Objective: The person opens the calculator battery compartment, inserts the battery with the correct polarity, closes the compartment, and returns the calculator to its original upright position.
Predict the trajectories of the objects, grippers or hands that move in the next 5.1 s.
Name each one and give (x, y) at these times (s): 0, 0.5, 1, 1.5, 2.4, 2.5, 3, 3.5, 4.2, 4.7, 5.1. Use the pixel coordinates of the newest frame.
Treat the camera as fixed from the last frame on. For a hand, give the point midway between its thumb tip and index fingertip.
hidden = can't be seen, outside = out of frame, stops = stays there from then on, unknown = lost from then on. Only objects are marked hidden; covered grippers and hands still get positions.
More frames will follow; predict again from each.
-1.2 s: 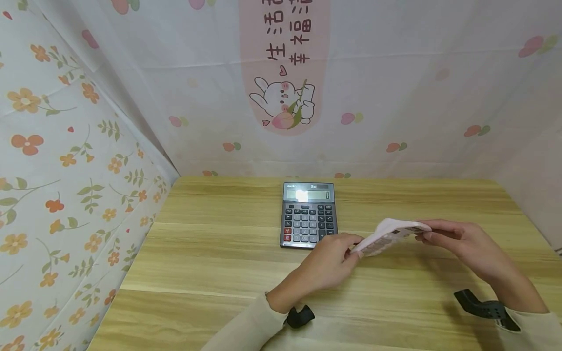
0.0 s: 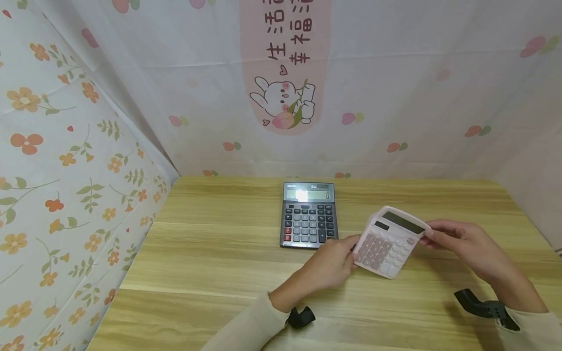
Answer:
pink calculator: (389, 243) (389, 246) (389, 252) (387, 255) (384, 257) (383, 257) (384, 257) (385, 254) stops
left hand: (364, 248) (363, 250) (366, 257) (367, 261) (367, 266) (367, 266) (369, 267) (368, 268) (368, 271) (370, 275) (374, 272)
right hand: (429, 231) (426, 231) (423, 233) (421, 234) (416, 237) (415, 237) (414, 236) (413, 232) (410, 242) stops

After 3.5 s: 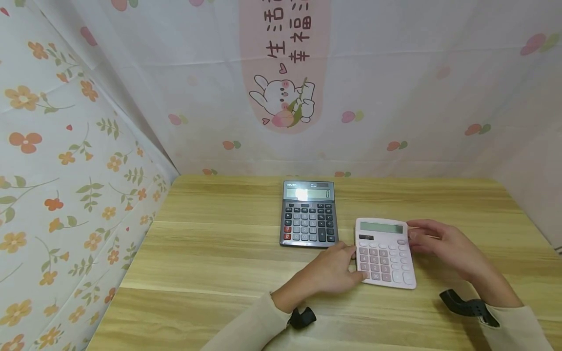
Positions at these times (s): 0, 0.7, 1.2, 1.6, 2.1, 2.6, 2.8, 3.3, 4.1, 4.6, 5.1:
pink calculator: (385, 253) (385, 252) (386, 252) (386, 251) (384, 238) (381, 229) (380, 226) (378, 217) (377, 212) stops
left hand: (368, 266) (367, 270) (370, 274) (373, 270) (375, 261) (371, 249) (372, 246) (376, 243) stops
right hand: (412, 231) (410, 241) (411, 242) (411, 241) (409, 235) (410, 228) (409, 227) (406, 221) (394, 216) stops

